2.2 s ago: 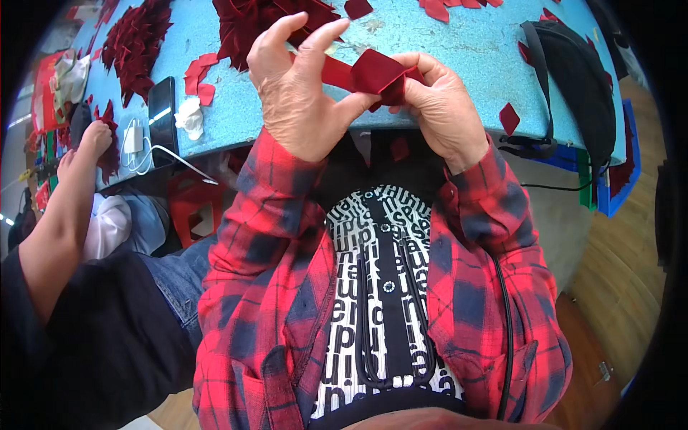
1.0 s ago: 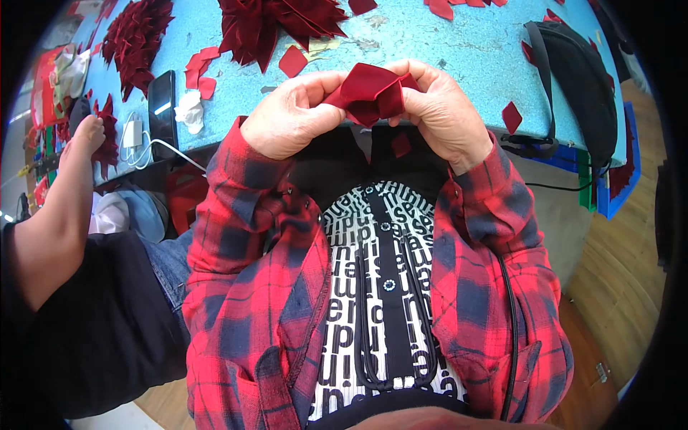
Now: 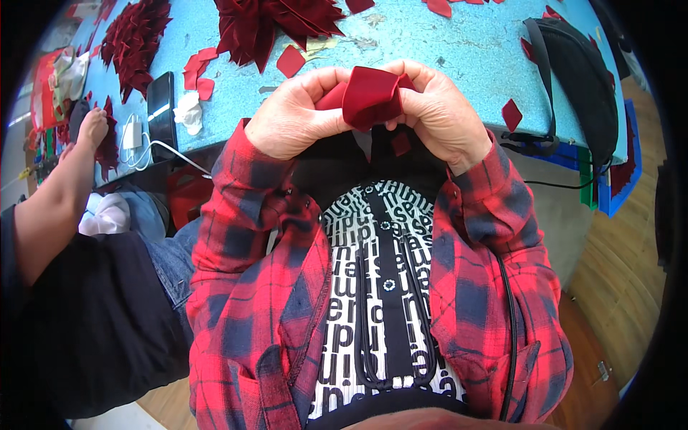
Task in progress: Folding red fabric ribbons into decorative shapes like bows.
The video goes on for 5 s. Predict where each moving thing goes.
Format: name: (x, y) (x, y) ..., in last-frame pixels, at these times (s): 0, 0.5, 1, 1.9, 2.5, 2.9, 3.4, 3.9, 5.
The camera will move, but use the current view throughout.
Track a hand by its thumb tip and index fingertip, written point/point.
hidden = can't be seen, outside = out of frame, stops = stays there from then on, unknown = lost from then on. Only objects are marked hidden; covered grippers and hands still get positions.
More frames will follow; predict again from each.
dark red velvet ribbon bow: (372, 96) (388, 92) (396, 84) (369, 94) (366, 85) (357, 78) (355, 83) (341, 101) (356, 97)
left hand: (370, 114)/(372, 87) (377, 116)/(374, 81) (386, 104)/(376, 77) (358, 97)/(355, 93) (357, 88)/(358, 85) (347, 74)/(358, 64) (345, 83)/(351, 79) (340, 106)/(339, 92) (356, 105)/(353, 91)
right hand: (383, 91)/(372, 79) (396, 79)/(384, 70) (398, 80)/(387, 68) (373, 102)/(361, 85) (375, 96)/(376, 68) (389, 81)/(401, 58) (377, 95)/(371, 89) (359, 116)/(346, 102) (380, 108)/(366, 96)

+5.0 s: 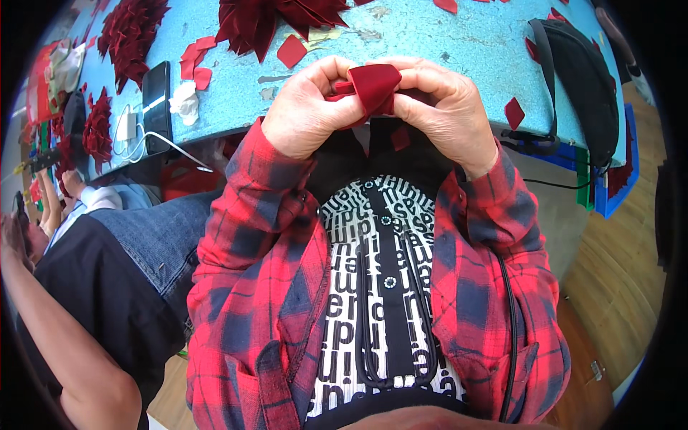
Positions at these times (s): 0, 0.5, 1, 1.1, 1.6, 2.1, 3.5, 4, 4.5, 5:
dark red velvet ribbon bow: (373, 87) (383, 93) (337, 120) (338, 118) (338, 121) (347, 120) (365, 96) (363, 94) (377, 97) (370, 99)
left hand: (373, 96)/(369, 81) (360, 86)/(369, 85) (316, 120)/(324, 110) (320, 122)/(328, 110) (321, 120)/(324, 113) (324, 111)/(323, 107) (361, 97)/(351, 93) (360, 94)/(355, 88) (361, 85)/(355, 79) (354, 81)/(371, 91)
right hand: (398, 101)/(384, 87) (405, 102)/(391, 89) (357, 122)/(344, 117) (355, 121)/(342, 115) (358, 125)/(349, 122) (372, 137)/(370, 132) (382, 105)/(371, 87) (382, 99)/(380, 92) (397, 105)/(399, 101) (395, 113)/(396, 109)

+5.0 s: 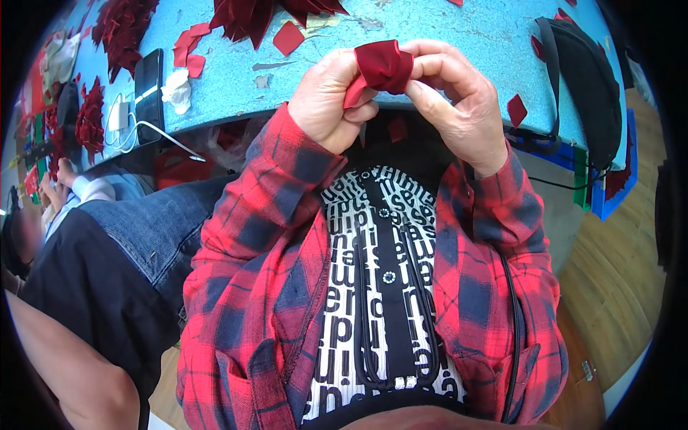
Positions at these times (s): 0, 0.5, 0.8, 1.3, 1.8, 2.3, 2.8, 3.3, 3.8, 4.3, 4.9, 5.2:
dark red velvet ribbon bow: (383, 68) (389, 65) (395, 65) (396, 47) (391, 44) (383, 47) (377, 44) (370, 50) (366, 51) (358, 64) stops
left hand: (365, 48)/(384, 59) (379, 54)/(369, 54) (384, 56)/(371, 49) (387, 66)/(386, 54) (383, 66)/(381, 50) (375, 70)/(372, 60) (366, 66)/(360, 54) (358, 73)/(352, 61) (355, 74)/(351, 58) (351, 87)/(346, 79) (344, 90)/(337, 85) (332, 74)/(329, 67)
right hand: (411, 85)/(411, 81) (405, 81)/(399, 67) (416, 78)/(404, 65) (415, 66)/(408, 51) (407, 66)/(402, 49) (396, 67)/(390, 50) (396, 62)/(389, 48) (383, 68)/(376, 50) (383, 69)/(374, 51) (373, 82)/(366, 63) (367, 86)/(360, 71) (373, 79)/(366, 64)

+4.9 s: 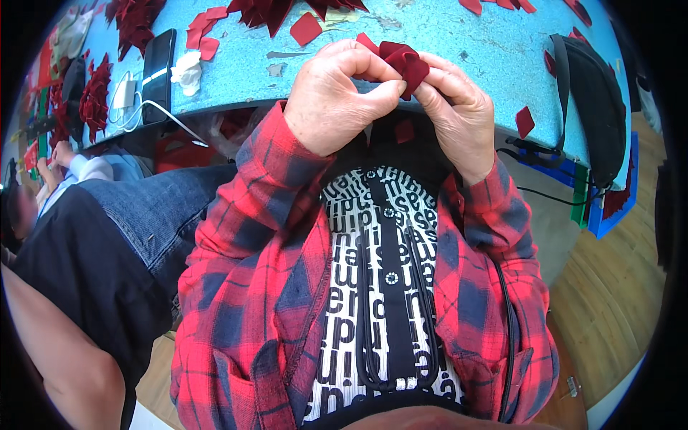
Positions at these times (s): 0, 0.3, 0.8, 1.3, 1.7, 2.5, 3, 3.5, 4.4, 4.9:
dark red velvet ribbon bow: (403, 66) (407, 61) (420, 57) (423, 56) (425, 56) (438, 57) (451, 57) (489, 48) (545, 95) (541, 95)
left hand: (394, 87)/(389, 81) (386, 69)/(386, 61) (409, 77)/(409, 65) (409, 71)/(413, 55) (405, 65)/(410, 53) (427, 69)/(427, 60) (446, 65)/(439, 62) (485, 62)/(478, 53) (540, 93)/(539, 85) (521, 76)/(521, 72)
right hand: (415, 86)/(410, 70) (421, 80)/(416, 65) (435, 78)/(427, 60) (436, 74)/(429, 57) (438, 74)/(431, 60) (450, 72)/(444, 58) (462, 66)/(470, 56) (504, 63)/(509, 53) (554, 104)/(548, 98) (558, 118)/(560, 106)

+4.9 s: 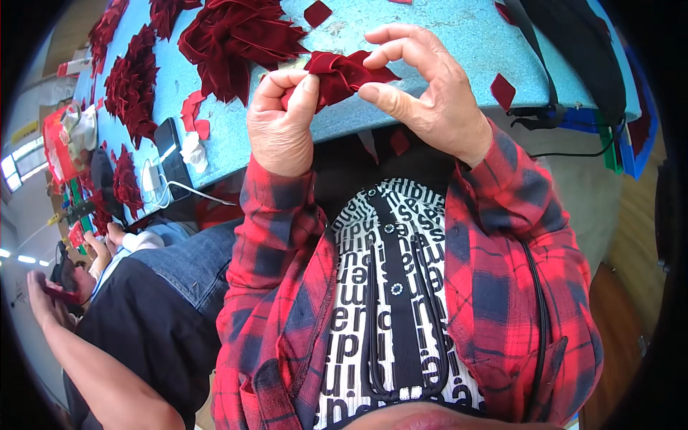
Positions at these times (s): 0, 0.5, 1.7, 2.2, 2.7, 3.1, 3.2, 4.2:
dark red velvet ribbon bow: (341, 75) (318, 82) (289, 106) (261, 115) (258, 119) (255, 117) (253, 115) (233, 116)
left hand: (309, 78)/(308, 74) (305, 91)/(301, 82) (280, 113)/(281, 106) (240, 134)/(232, 110) (220, 129)/(230, 109) (226, 130)/(230, 110) (227, 131)/(231, 113) (223, 136)/(218, 121)
right hand: (377, 80)/(379, 63) (360, 75)/(371, 76) (305, 111)/(282, 81) (279, 110)/(263, 85) (279, 114)/(262, 93) (274, 112)/(253, 97) (271, 114)/(249, 98) (254, 104)/(229, 91)

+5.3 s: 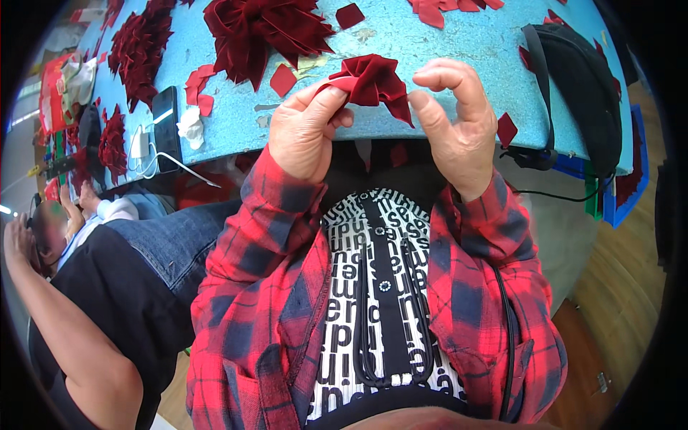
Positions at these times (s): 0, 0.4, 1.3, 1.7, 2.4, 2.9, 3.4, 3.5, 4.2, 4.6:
dark red velvet ribbon bow: (369, 82) (388, 89) (390, 82) (418, 74) (478, 77) (487, 96) (438, 75) (433, 73) (442, 78) (414, 83)
left hand: (338, 88)/(352, 79) (363, 100)/(374, 89) (362, 105)/(366, 86) (382, 89)/(394, 75) (446, 88)/(461, 65) (454, 101)/(465, 90) (412, 88)/(410, 71) (400, 82)/(408, 74) (407, 84)/(423, 84) (380, 90)/(386, 79)
right hand: (419, 94)/(423, 77) (428, 97)/(437, 90) (445, 85)/(434, 84) (436, 91)/(438, 70) (502, 98)/(510, 85) (520, 99)/(534, 95) (512, 82)/(498, 88) (500, 81)/(489, 80) (459, 88)/(465, 58) (452, 96)/(448, 64)

